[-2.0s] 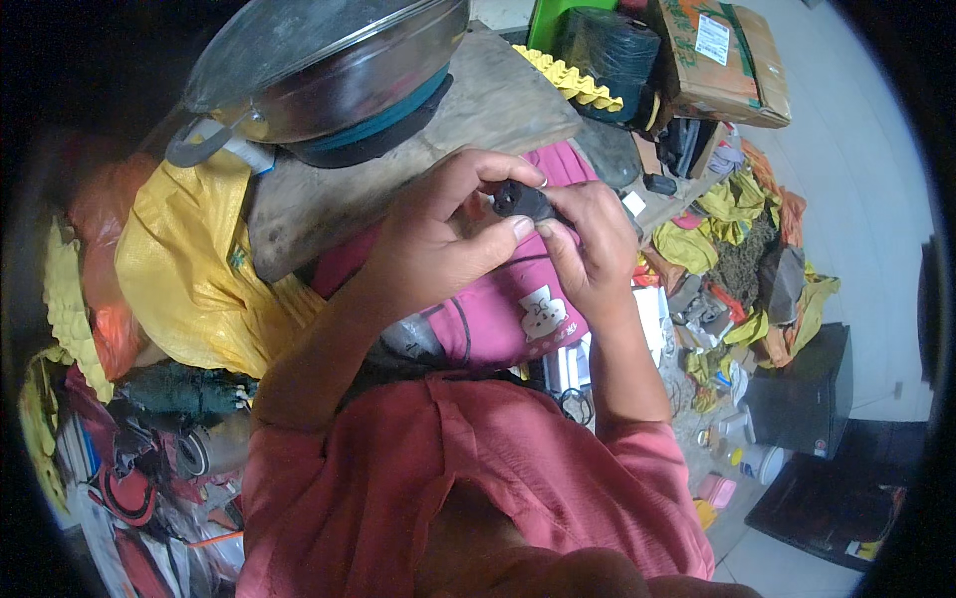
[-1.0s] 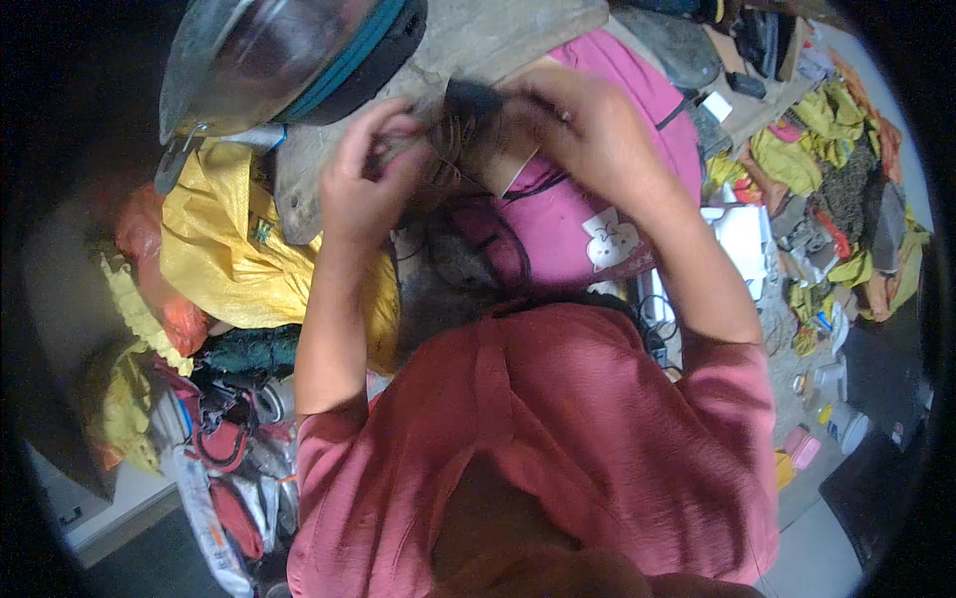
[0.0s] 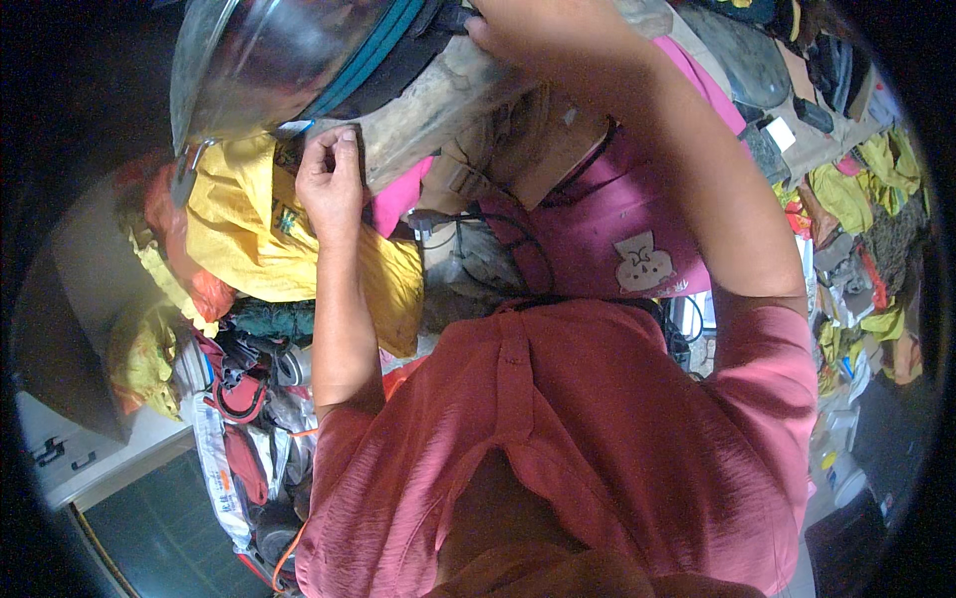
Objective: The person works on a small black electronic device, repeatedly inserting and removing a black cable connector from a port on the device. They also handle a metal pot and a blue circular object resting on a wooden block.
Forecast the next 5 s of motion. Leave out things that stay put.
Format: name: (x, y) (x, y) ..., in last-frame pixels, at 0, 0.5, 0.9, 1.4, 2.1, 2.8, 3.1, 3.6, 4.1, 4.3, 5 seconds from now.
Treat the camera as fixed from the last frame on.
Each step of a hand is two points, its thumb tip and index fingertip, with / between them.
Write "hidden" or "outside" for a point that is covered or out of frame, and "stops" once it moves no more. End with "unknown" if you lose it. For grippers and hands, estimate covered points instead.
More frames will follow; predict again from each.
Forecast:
black power cord with connector: (460, 19) (463, 17) (457, 18) (454, 23) (456, 13) (447, 24) (437, 16) (467, 21) (457, 27) (446, 26) (445, 21)
left hand: (344, 135)/(348, 133) (348, 136)/(351, 134) (348, 135)/(348, 128) (339, 119)/(310, 116) (342, 118)/(304, 112) (343, 120)/(308, 110) (340, 123)/(296, 110) (344, 116)/(301, 105) stops
right hand: (499, 24)/(513, 25) (485, 13)/(510, 9) (482, 12)/(508, 17) (476, 23)/(502, 22) (492, 23)/(504, 19) (477, 33)/(486, 32) (468, 34)/(482, 30) (487, 27)/(509, 16) (484, 41)/(496, 34) (476, 44)/(476, 38) (474, 34)/(485, 29)

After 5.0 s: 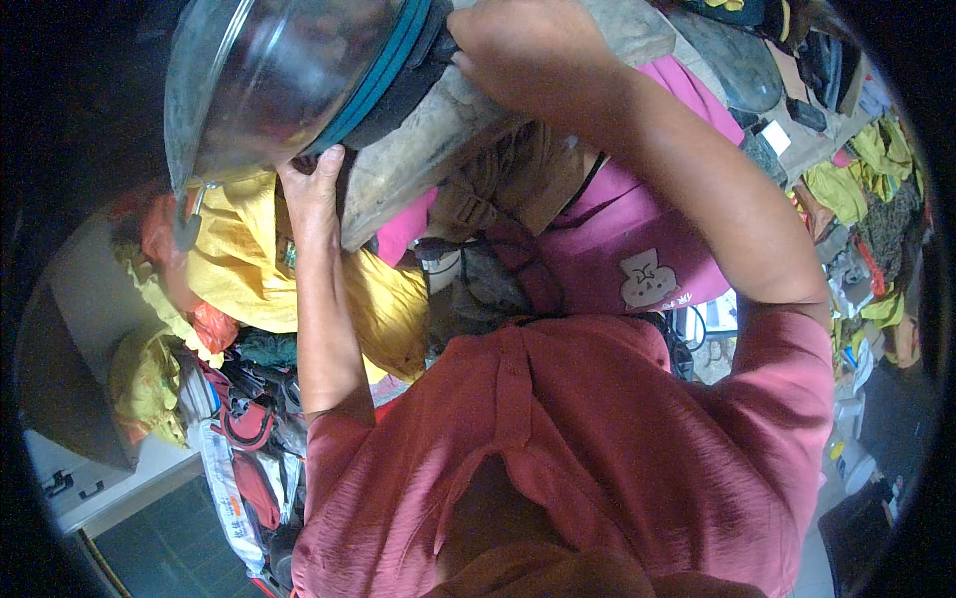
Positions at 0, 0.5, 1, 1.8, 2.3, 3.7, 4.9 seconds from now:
black power cord with connector: (447, 45) (457, 51) (448, 48) (530, 20) (554, 62) (566, 75) (500, 42)
left hand: (345, 142)/(295, 127) (343, 144)/(292, 129) (339, 145)/(293, 130) (314, 155)/(291, 148) (310, 168)/(287, 145) (306, 167)/(286, 144) (325, 149)/(305, 140)
right hand: (476, 58)/(488, 53) (474, 69)/(494, 54) (473, 68)/(489, 58) (571, 42)/(588, 40) (595, 88)/(603, 60) (590, 77)/(595, 64) (517, 41)/(517, 79)

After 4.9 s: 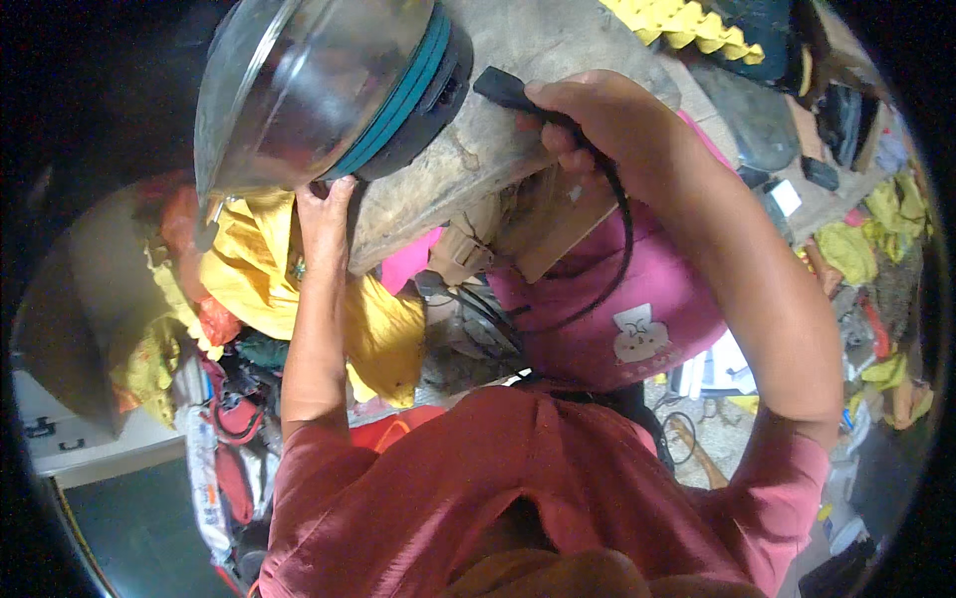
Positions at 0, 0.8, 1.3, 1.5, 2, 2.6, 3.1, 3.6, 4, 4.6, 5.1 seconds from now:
black power cord with connector: (511, 91) (490, 89) (493, 81) (490, 92) (481, 89) (470, 88) (475, 90) (478, 91) (471, 92) stops
left hand: (342, 173)/(326, 160) (370, 158)/(342, 151) (374, 158)/(335, 139) (377, 157)/(333, 137) (371, 160)/(336, 139) (373, 159)/(338, 146) (374, 160)/(339, 148) (375, 163)/(341, 155) (373, 163)/(346, 160) (357, 165)/(327, 153) (358, 166)/(325, 150)
right hand: (526, 92)/(524, 130) (506, 81)/(506, 111) (503, 81)/(529, 69) (499, 104)/(517, 74) (497, 107)/(525, 88) (480, 106)/(513, 87) (472, 103)/(513, 86) (478, 98)/(515, 86) (475, 112)/(504, 91) (470, 108)/(496, 95) (485, 111)/(501, 92)

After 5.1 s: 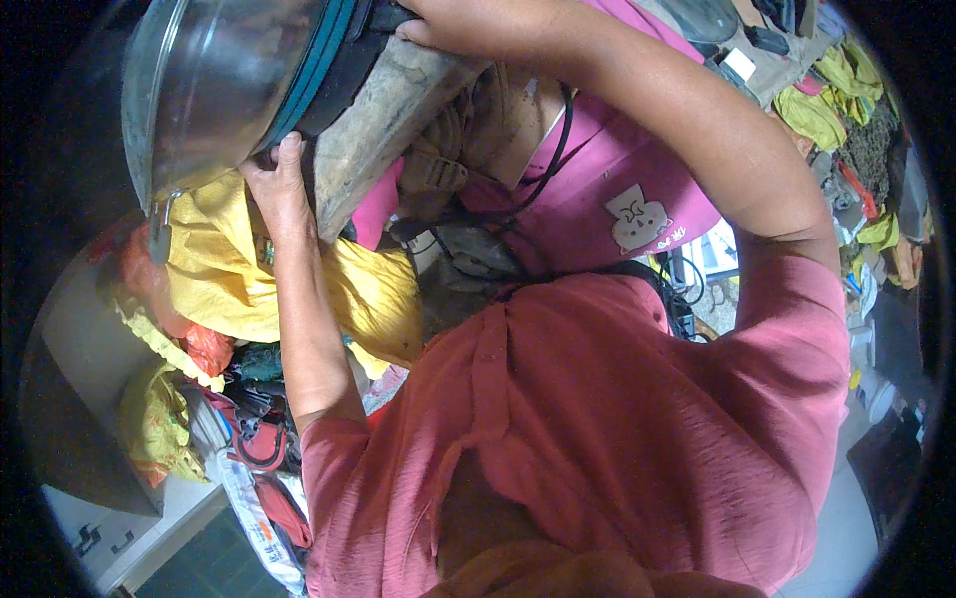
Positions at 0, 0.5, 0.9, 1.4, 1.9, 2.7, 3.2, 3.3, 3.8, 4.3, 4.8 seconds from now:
black power cord with connector: (394, 16) (391, 15) (387, 18) (391, 18) outside outside outside outside outside (397, 13) (390, 16)
right hand: (415, 28)/(426, 8) (414, 27)/(429, 11) (418, 22)/(424, 12) (426, 19)/(430, 10) outside outside outside outside (428, 1)/outside (410, 18)/outside (402, 24)/(415, 7)

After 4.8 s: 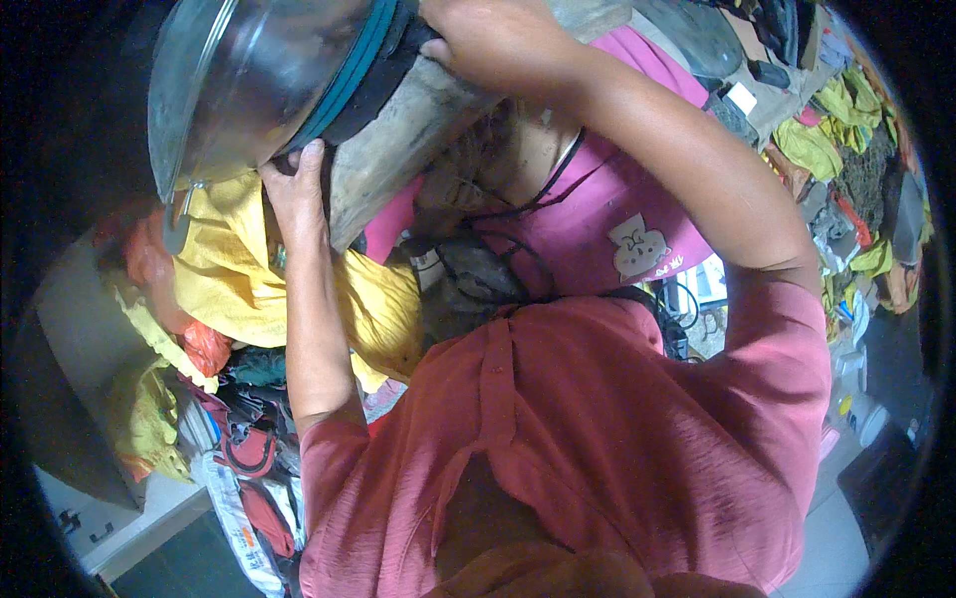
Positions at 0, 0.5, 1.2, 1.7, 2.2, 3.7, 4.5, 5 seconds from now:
black power cord with connector: (423, 34) (401, 30) (417, 33) (427, 28) (420, 34) (422, 34) (423, 33) (411, 36)

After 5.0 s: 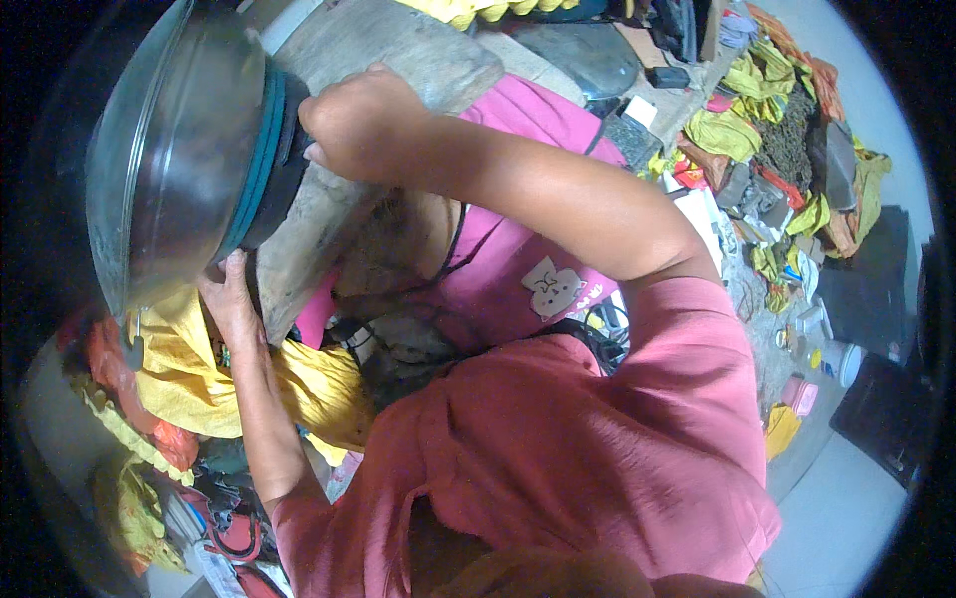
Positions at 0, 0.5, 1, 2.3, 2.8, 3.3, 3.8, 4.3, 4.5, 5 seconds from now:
black power cord with connector: (303, 135) (300, 133) (303, 135) (361, 313) (453, 226) (336, 243) (307, 230) (324, 245) (332, 245) (349, 254)
left hand: (237, 247)/(208, 241) (232, 246)/(204, 242) (234, 243)/(207, 238) (349, 310)/(376, 280) (443, 209)/(466, 187) (359, 244)/(331, 212) (315, 228)/(293, 211) (340, 217)/(315, 217) (354, 209)/(323, 212) (380, 202)/(313, 218)
right hand: (318, 155)/(330, 131) (314, 157)/(331, 136) (314, 158)/(332, 132) (385, 338)/(342, 305) (478, 222)/(443, 229) (380, 238)/(356, 213) (382, 254)/(370, 254) (497, 321)/(464, 317) (506, 322)/(475, 321) (519, 314)/(500, 324)

